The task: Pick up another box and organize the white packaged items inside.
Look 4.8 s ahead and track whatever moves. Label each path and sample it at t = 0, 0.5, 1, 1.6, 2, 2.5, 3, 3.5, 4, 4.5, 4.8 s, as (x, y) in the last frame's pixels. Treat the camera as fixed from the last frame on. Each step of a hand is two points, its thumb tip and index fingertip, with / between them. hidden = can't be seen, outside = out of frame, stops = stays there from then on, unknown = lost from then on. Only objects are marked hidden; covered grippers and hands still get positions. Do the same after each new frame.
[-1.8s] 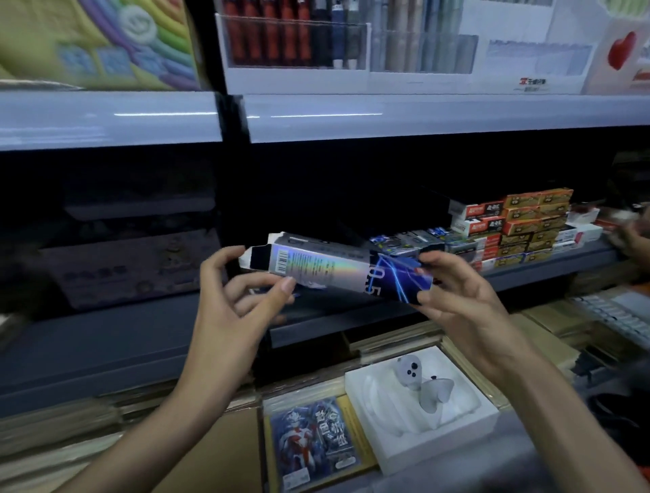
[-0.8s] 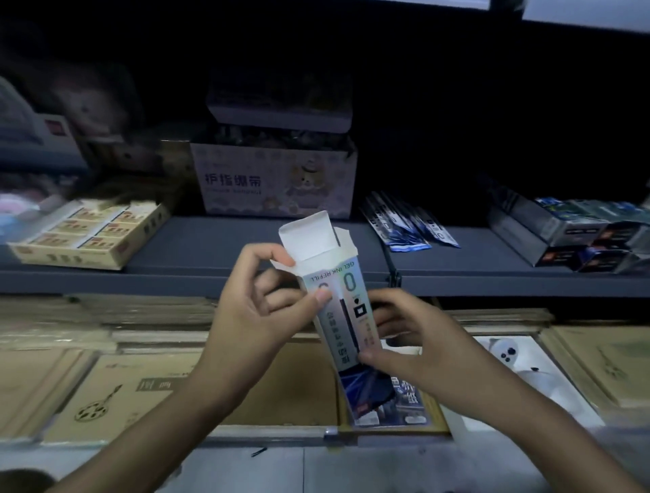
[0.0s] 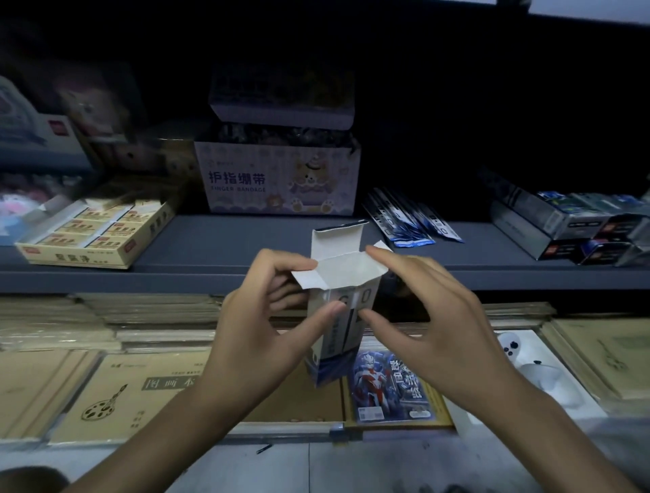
silver and blue pen refill box: (339, 313) (325, 324) (298, 270) (277, 226) (276, 225) (289, 229) stops
bunch of white and blue refill packets: (406, 220) (406, 220) (406, 220) (406, 220) (406, 220) (406, 220) (409, 209) (406, 208) (419, 229) (412, 237) (406, 245)
left hand: (342, 305)/(314, 266) (319, 280)/(304, 244) (262, 235)/(243, 233) (256, 266)/(216, 224) (287, 283)/(273, 241) (424, 267)/(420, 230) (434, 267)/(404, 223) (431, 261)/(420, 229) (415, 267)/(424, 253) (396, 265)/(409, 257) (419, 263)/(426, 307)
right hand: (366, 313)/(369, 246) (347, 318)/(337, 259) (296, 333)/(329, 248) (321, 258)/(320, 212) (316, 245)/(312, 210) (455, 221)/(452, 196) (432, 212)/(429, 178) (425, 222)/(403, 206) (417, 274)/(414, 225) (458, 320)/(419, 247) (470, 317)/(419, 259)

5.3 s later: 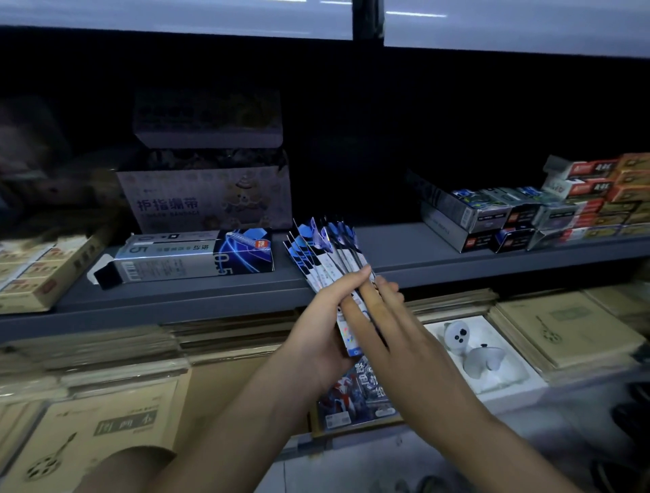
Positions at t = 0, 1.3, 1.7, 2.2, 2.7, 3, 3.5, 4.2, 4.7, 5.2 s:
bunch of white and blue refill packets: (333, 280) (432, 297) (433, 302) (443, 308) (438, 293) (426, 290) (363, 317) (321, 340) (148, 321) (158, 323)
left hand: (374, 271)/(397, 290) (416, 335)/(399, 317) (400, 360)/(392, 314) (449, 376)/(410, 312) (455, 393)/(412, 282) (424, 335)/(401, 272) (387, 345)/(405, 333) (362, 370)/(349, 365) (199, 319)/(203, 325) (200, 314)/(207, 297)
right hand: (397, 336)/(356, 297) (384, 307)/(393, 296) (396, 302)/(395, 298) (413, 296)/(410, 294) (405, 289)/(406, 289) (393, 282)/(395, 287) (381, 280)/(380, 285) (300, 308)/(298, 305) (226, 255)/(241, 208) (243, 306)/(261, 250)

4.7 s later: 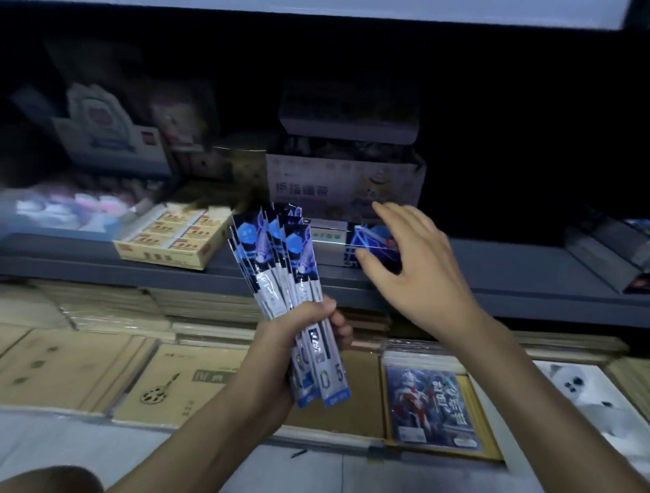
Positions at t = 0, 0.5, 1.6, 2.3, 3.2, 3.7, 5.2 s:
silver and blue pen refill box: (327, 244) (365, 241) (484, 392) (502, 432) (444, 404) (432, 397) (436, 332)
bunch of white and blue refill packets: (295, 300) (295, 303) (416, 358) (436, 381) (415, 348) (401, 343) (392, 340)
left hand: (337, 308)/(339, 315) (335, 303)/(335, 286) (472, 400)/(458, 360) (477, 436)/(470, 395) (428, 422)/(419, 377) (414, 408)/(406, 372) (397, 379)/(393, 357)
right hand: (361, 249)/(377, 203) (377, 304)/(407, 251) (511, 341)/(510, 317) (513, 338)/(519, 324) (508, 348)/(523, 347) (511, 347)/(516, 309) (649, 285)/(647, 294)

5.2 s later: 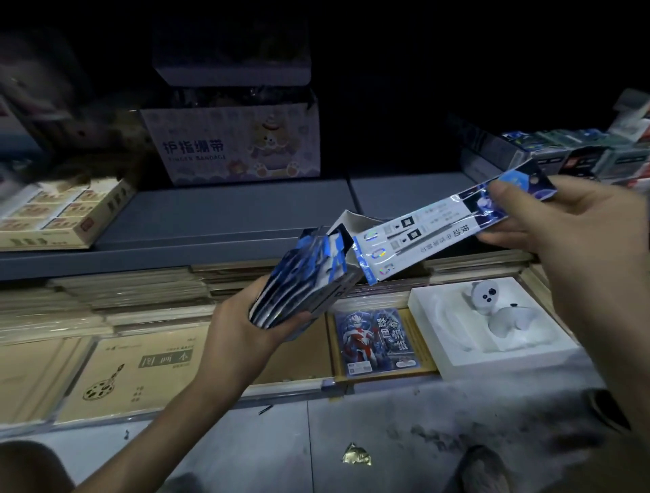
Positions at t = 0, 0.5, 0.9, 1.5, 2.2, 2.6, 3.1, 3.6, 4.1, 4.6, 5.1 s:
silver and blue pen refill box: (340, 266) (353, 254) (356, 250) (361, 251) (363, 272) (359, 269) (359, 279) (365, 293) (357, 302) (368, 349) (371, 357)
bunch of white and blue refill packets: (300, 282) (307, 288) (308, 290) (313, 291) (320, 290) (313, 285) (319, 291) (325, 298) (312, 295) (317, 328) (323, 329)
few white and blue refill packets: (447, 226) (454, 233) (452, 239) (446, 251) (463, 236) (476, 224) (446, 243) (403, 269) (378, 262) hidden hidden
left hand: (311, 316)/(300, 296) (311, 314)/(307, 291) (307, 313)/(299, 286) (308, 317)/(303, 288) (329, 327)/(318, 295) (323, 324)/(315, 298) (330, 326)/(321, 299) (337, 331)/(325, 301) (339, 336)/(322, 316) (352, 371)/(351, 338) (352, 379)/(353, 344)
right hand: (497, 184)/(496, 192) (503, 198)/(499, 221) (496, 207)/(489, 229) (489, 215)/(472, 239) (513, 181)/(465, 198) (531, 180)/(486, 206) (473, 204)/(453, 214) (417, 238)/(427, 224) (408, 251)/(423, 250) (391, 264)/(387, 250) (384, 275)/(388, 275)

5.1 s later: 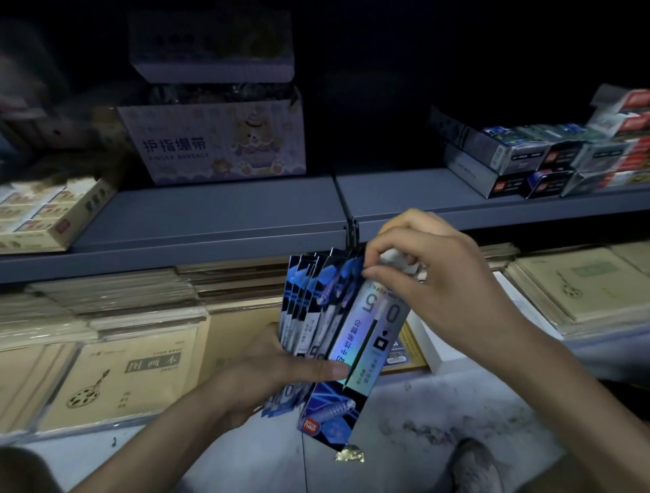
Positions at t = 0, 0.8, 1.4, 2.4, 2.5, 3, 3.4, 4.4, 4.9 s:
silver and blue pen refill box: (359, 354) (360, 346) (360, 343) (372, 383) (372, 384) (365, 386) (364, 382) (359, 381) (349, 346)
bunch of white and blue refill packets: (310, 327) (308, 321) (308, 318) (316, 335) (313, 335) (318, 337) (320, 336) (322, 340) (308, 321)
few white and blue refill packets: hidden (359, 275) (365, 277) (377, 291) (378, 284) (403, 305) (413, 309) (390, 313) (423, 236)
few white and blue refill packets: hidden hidden hidden hidden hidden (360, 289) (360, 293) (357, 302) (339, 284)
left hand: (339, 377)/(341, 341) (340, 368)/(334, 341) (341, 365)/(335, 331) (353, 389)/(359, 350) (352, 388)/(358, 353) (353, 386)/(354, 352) (353, 383)/(353, 354) (356, 374)/(353, 344) (336, 351)/(333, 332)
right hand: (369, 271)/(372, 271) (382, 263)/(387, 233) (400, 239)/(414, 230) (400, 230)/(421, 225) (402, 227)/(424, 222) (406, 240)/(422, 237) (411, 255)/(419, 249) (386, 253)/(400, 249) (464, 196)/(485, 186)

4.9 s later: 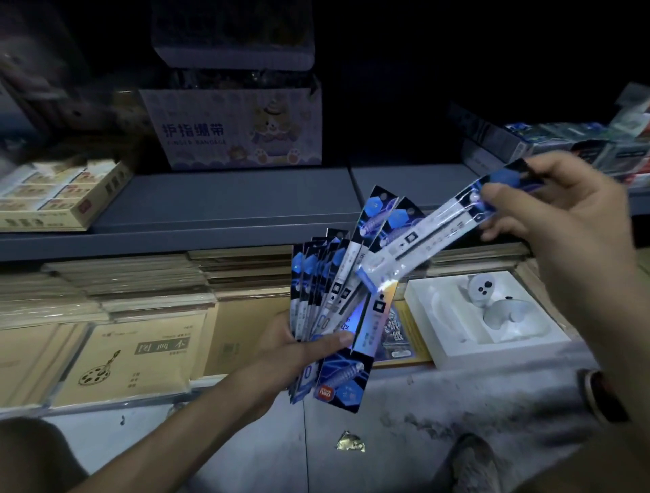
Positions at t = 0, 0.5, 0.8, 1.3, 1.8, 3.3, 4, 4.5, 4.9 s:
silver and blue pen refill box: (361, 335) (359, 321) (360, 320) (362, 297) (362, 299) (366, 321) (355, 298) (358, 298) (361, 300)
bunch of white and blue refill packets: (320, 310) (305, 298) (306, 299) (326, 301) (325, 303) (305, 298) (308, 293) (312, 293) (321, 294)
few white and blue refill packets: (442, 229) (510, 187) (490, 199) (424, 255) (412, 262) hidden hidden hidden hidden
few white and blue refill packets: (352, 274) (341, 268) (346, 274) (382, 308) (382, 302) (379, 263) (482, 202) (506, 201) (501, 206)
left hand: (347, 340)/(344, 321) (338, 335)/(337, 309) (338, 333)/(334, 311) (340, 335)/(337, 306) (339, 331)/(333, 305) (346, 333)/(343, 309) (336, 331)/(325, 307) (336, 327)/(328, 301) (334, 327)/(330, 292)
right hand: (486, 190)/(509, 181) (577, 150)/(605, 150) (543, 167)/(566, 159) (446, 231)/(458, 217) (419, 235)/(431, 248) (409, 248)/(403, 229) (539, 168)/(557, 161) (561, 172)/(558, 174) (550, 175)/(568, 170)

